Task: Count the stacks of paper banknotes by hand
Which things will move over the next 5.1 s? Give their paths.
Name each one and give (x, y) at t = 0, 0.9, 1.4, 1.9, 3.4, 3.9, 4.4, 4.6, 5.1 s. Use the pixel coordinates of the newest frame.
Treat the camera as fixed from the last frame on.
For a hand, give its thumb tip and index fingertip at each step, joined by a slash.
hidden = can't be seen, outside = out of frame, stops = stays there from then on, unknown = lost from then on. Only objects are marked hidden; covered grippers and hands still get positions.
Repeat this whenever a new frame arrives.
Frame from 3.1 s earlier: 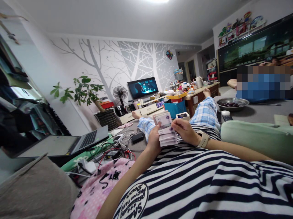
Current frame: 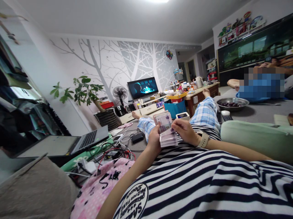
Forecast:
right hand: (172, 125)/(173, 130) (170, 122)/(177, 126) (172, 120)/(175, 125) (172, 120)/(175, 124) (170, 122)/(172, 124) (170, 126)/(171, 129) (171, 126)/(172, 131) (170, 125)/(173, 131) (171, 121)/(175, 126)

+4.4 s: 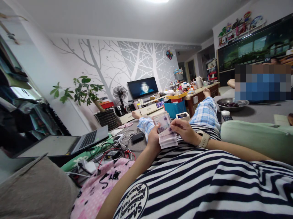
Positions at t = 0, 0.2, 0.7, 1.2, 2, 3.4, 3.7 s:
right hand: (171, 126)/(172, 131) (170, 125)/(173, 131) (171, 121)/(175, 126) (171, 123)/(174, 127) (170, 126)/(169, 125) (172, 125)/(173, 132) (169, 127)/(174, 132)

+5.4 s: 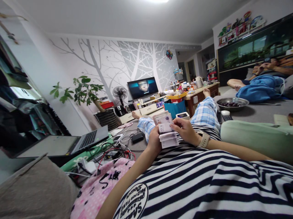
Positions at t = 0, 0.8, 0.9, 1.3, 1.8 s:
left hand: (166, 127)/(164, 126) (161, 122)/(165, 122) (160, 122)/(163, 121) (161, 122)/(164, 121) (165, 124)/(164, 123)

